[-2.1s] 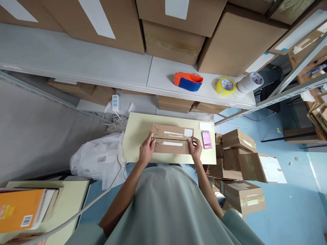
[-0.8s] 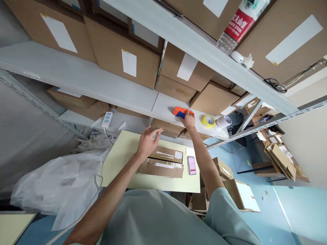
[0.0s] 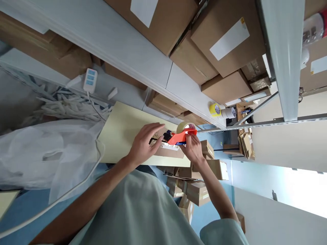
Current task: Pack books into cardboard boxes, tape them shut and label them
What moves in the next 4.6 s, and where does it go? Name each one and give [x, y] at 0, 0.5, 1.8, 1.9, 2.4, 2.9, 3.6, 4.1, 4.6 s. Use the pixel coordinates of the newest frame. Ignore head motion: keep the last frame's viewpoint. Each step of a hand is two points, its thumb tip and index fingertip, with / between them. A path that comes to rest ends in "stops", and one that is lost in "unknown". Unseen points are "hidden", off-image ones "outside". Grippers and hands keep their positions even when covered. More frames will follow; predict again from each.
small brown cardboard box: [169, 148] [169, 148] [160, 141] stops
orange and blue tape dispenser: [181, 136] [171, 145] [166, 138] [166, 138] [166, 138] [178, 143] [172, 144] [194, 149] [197, 150]
left hand: [162, 136]/[166, 126] [155, 141]/[156, 141] [147, 138]/[146, 135] [147, 139]/[145, 135] [157, 145]/[155, 132] [154, 144]/[155, 134] [151, 137]/[148, 137] stops
right hand: [177, 141]/[180, 135] [166, 153]/[172, 139] [160, 138]/[175, 141] [160, 138]/[176, 142] [161, 137]/[176, 140] [173, 144]/[184, 146] [171, 144]/[176, 142] [194, 150]/[198, 152] [196, 150]/[200, 152]

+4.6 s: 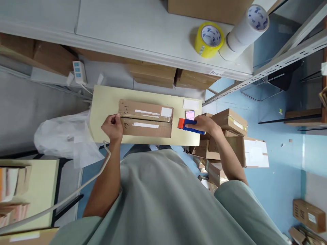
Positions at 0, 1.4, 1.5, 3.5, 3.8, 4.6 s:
orange and blue tape dispenser: [190, 125] [185, 124] [183, 122] hidden [169, 145] [171, 146]
left hand: [118, 115]/[119, 116] [117, 115]/[118, 117] [117, 115]/[118, 116] [108, 140]/[104, 129] [146, 151]/[149, 143] [162, 152]/[162, 148]
right hand: [184, 126]/[195, 128] [179, 127]/[182, 127] [181, 124]/[187, 126] unknown

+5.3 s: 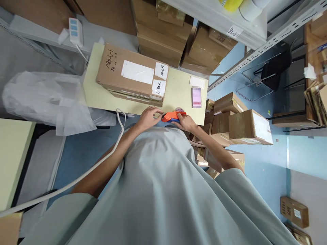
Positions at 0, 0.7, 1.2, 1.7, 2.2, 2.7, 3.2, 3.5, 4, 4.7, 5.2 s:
small brown cardboard box: [133, 76] [133, 76] [133, 76] [132, 73] [134, 75] [138, 74] [139, 75] [140, 75] [139, 77] [154, 70] [153, 79]
orange and blue tape dispenser: [173, 116] [186, 113] [186, 109] [184, 109] [184, 112] [182, 113] [164, 116] [166, 113] [181, 105] [152, 106] [163, 114]
left hand: [162, 115]/[163, 114] [151, 104]/[150, 106] [150, 100]/[150, 101] [145, 100]/[143, 100] [148, 92]/[148, 96] [153, 90]/[153, 93] unknown
right hand: [172, 122]/[176, 115] [183, 117]/[188, 111] [184, 112]/[190, 109] [181, 112]/[187, 110] [181, 115]/[185, 114] [180, 116]/[183, 114] [163, 121]/[165, 117] [165, 118]/[167, 116] [179, 111]/[182, 106] [155, 110]/[150, 110] [165, 118]/[165, 115]

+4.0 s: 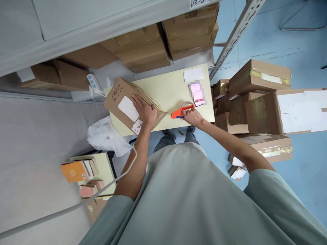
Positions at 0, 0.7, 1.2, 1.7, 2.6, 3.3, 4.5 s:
small brown cardboard box: [134, 108] [138, 100] [142, 107] [142, 107] [136, 105] [136, 105] [112, 111]
orange and blue tape dispenser: [182, 111] [156, 122] [168, 125] [182, 96] [166, 121] [174, 88] [115, 21]
left hand: [152, 106]/[140, 95] [162, 92]/[161, 83] [162, 94]/[160, 86] [168, 105]/[169, 99] [159, 109]/[159, 101] [161, 109]/[160, 102] [109, 74]/[113, 70]
right hand: [181, 118]/[184, 110] [159, 126]/[157, 125] [171, 129]/[171, 124] [182, 101]/[185, 96] [171, 122]/[169, 121] [176, 92]/[176, 89] [119, 40]/[127, 23]

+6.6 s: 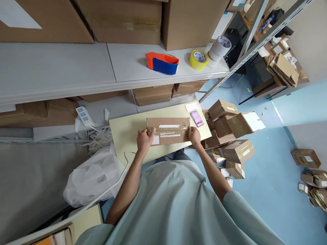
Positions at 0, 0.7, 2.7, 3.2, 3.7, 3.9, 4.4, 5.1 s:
small brown cardboard box: [168, 131] [170, 128] [169, 122] stops
white label sheet: [192, 106] [192, 106] [192, 106] [191, 106] [192, 104] [195, 101] [183, 105] [182, 106]
right hand: [188, 125]/[188, 131] [189, 127]/[189, 132] [195, 108]/[194, 108] [196, 107]/[194, 107] [196, 104]/[194, 107] [193, 102]/[191, 106] [185, 103]/[187, 107] [184, 105]/[186, 108]

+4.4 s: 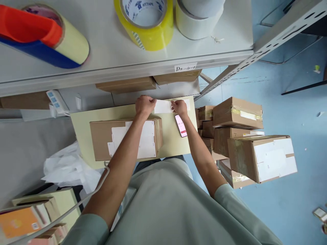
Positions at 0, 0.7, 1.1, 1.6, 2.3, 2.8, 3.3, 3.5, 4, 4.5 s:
white label sheet: [163, 106] [163, 107] [160, 106] [156, 116] [171, 155] [148, 186] [73, 233] [41, 244] outside outside
left hand: [156, 100]/[155, 102] [154, 101]/[154, 105] [151, 100]/[151, 103] [139, 119]/[140, 122] [156, 162]/[157, 149] [128, 194]/[134, 181] [52, 244]/[72, 222] outside/[44, 233] outside/[10, 232] outside/[20, 211]
right hand: [170, 100]/[172, 107] [171, 101]/[171, 108] [171, 101]/[171, 106] [166, 95]/[165, 106] [184, 148]/[184, 145] [170, 169]/[172, 164] [116, 204]/[131, 187] [89, 214]/[111, 195] [49, 226]/[79, 203] [5, 231]/[25, 215]

